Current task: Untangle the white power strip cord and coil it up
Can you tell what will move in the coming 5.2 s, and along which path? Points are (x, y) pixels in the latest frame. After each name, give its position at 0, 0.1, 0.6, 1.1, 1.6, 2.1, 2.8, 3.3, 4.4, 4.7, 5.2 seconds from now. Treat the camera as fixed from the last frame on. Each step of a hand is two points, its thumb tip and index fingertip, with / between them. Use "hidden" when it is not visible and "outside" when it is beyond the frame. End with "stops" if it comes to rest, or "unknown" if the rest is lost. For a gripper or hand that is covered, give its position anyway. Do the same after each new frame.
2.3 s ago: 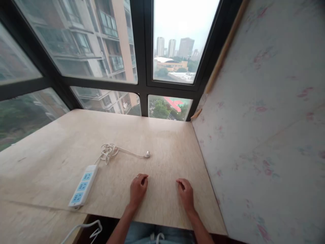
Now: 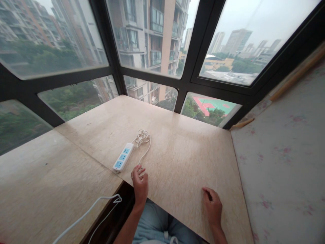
white power strip with cord: (123, 157) (124, 157) (124, 157) (124, 157) (124, 157) (124, 157) (124, 160) (131, 161) (159, 169) (153, 163) (145, 163)
left hand: (145, 173)/(141, 166) (150, 173)/(150, 169) (162, 174)/(165, 173) (162, 174)/(164, 174) (162, 174)/(164, 173) (160, 172)/(162, 171) (136, 144)/(134, 139) (144, 143)/(145, 145) (177, 155)/(177, 154) (163, 151)/(165, 151) (167, 156)/(168, 157)
right hand: (205, 191)/(203, 190) (205, 191)/(203, 190) (206, 192)/(203, 189) (206, 193)/(202, 189) (206, 192)/(202, 189) (206, 192)/(203, 189) (205, 193)/(203, 189) (206, 192)/(203, 189) (223, 167)/(218, 164) (220, 171)/(220, 167) (226, 181)/(225, 176)

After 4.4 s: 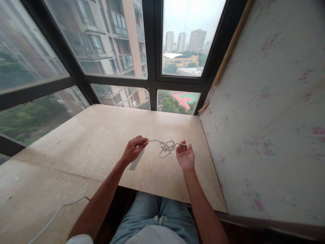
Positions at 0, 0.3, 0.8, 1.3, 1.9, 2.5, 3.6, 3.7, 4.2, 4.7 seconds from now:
white power strip with cord: (137, 160) (132, 158) (126, 160) (129, 162) (132, 162) stops
left hand: (148, 143)/(149, 143) (140, 145)/(142, 145) (147, 150)/(149, 150) (150, 158)/(151, 158) (162, 159)/(166, 159) (170, 173)/(173, 173) (170, 166)/(171, 167) (170, 164)/(172, 164) (174, 163)/(173, 167) (165, 160)/(165, 163)
right hand: (189, 144)/(185, 143) (187, 147)/(186, 144) (191, 152)/(191, 150) (193, 155)/(190, 154) (189, 159)/(186, 158) (186, 161)/(186, 170) (174, 161)/(174, 167) stops

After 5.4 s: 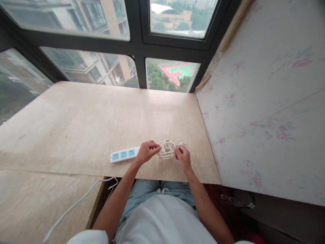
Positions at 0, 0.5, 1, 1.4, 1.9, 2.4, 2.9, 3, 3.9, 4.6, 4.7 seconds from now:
left hand: (161, 147)/(161, 149) (168, 141)/(166, 145) (157, 148)/(155, 151) (157, 161)/(158, 163) (153, 163)/(155, 164) (150, 166)/(148, 163) (150, 152)/(148, 150) (150, 153)/(149, 151) (165, 162)/(168, 162) (156, 144)/(154, 140) (155, 152)/(150, 144)
right hand: (175, 147)/(174, 152) (175, 147)/(174, 152) (175, 148)/(175, 153) (173, 147)/(173, 151) (174, 146)/(173, 150) (174, 145)/(174, 150) (173, 148)/(174, 147) (172, 150)/(173, 150) (171, 155)/(171, 150) (184, 150)/(184, 150) (184, 151)/(184, 149)

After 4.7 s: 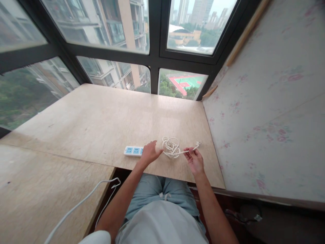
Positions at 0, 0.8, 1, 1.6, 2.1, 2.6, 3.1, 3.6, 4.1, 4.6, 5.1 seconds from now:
white power strip with cord: (138, 151) (138, 148) (138, 148) (135, 148) (133, 150) stops
left hand: (162, 149)/(158, 141) (161, 144)/(163, 143) (160, 142)/(161, 141) (157, 138)/(159, 138) (158, 146)/(159, 146) (153, 147)/(155, 147) (162, 139)/(163, 140) (163, 147)/(165, 143) (159, 150)/(161, 146) (153, 149)/(158, 150) (163, 145)/(163, 145)
right hand: (190, 149)/(190, 149) (179, 157)/(181, 163) (176, 155)/(180, 164) (170, 155)/(169, 152) (175, 138)/(179, 146) (173, 139)/(175, 142) (174, 147)/(174, 144) (176, 142)/(173, 143) (189, 138)/(187, 138) (191, 138)/(193, 136) (184, 141)/(184, 141)

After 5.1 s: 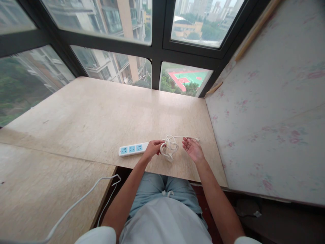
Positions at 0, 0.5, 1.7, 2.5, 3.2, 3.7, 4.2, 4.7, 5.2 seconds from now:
white power strip with cord: (134, 149) (134, 149) (141, 146) (159, 144) (157, 144) (157, 145) (157, 144) (155, 145) (169, 160)
left hand: (166, 143)/(167, 144) (168, 145)/(168, 145) (167, 140)/(168, 140) (163, 138)/(163, 133) (120, 128)/(119, 129) (134, 133)/(134, 133) (150, 160)/(140, 138) (143, 153)/(141, 150) (121, 134)/(120, 137)
right hand: (188, 139)/(188, 139) (174, 139)/(173, 140) (185, 142)/(183, 144) (193, 143)/(191, 146) (195, 139)/(194, 142) (180, 145)/(179, 144) (169, 147)/(166, 137) (164, 148)/(158, 141) (172, 151)/(165, 150)

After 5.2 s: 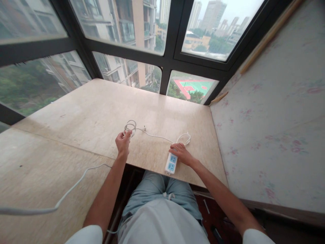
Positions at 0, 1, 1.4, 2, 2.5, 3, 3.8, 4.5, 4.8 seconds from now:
white power strip with cord: (172, 161) (187, 149) (195, 154) (196, 149) (197, 149) (197, 150) (196, 147) (194, 150) (191, 149)
left hand: (131, 131)/(129, 134) (123, 130)/(122, 135) (106, 129)/(105, 134) (139, 139)/(136, 142) (153, 145)/(155, 137) (171, 157)/(175, 158) (149, 149)/(151, 148) (107, 138)/(109, 134) (102, 137)/(104, 129)
right hand: (176, 152)/(169, 152) (187, 140)/(181, 139) (189, 146)/(188, 144) (190, 139)/(190, 139) (156, 148)/(156, 138) (176, 144)/(174, 138) (203, 144)/(204, 142) (170, 141)/(171, 139) (171, 137)/(171, 136)

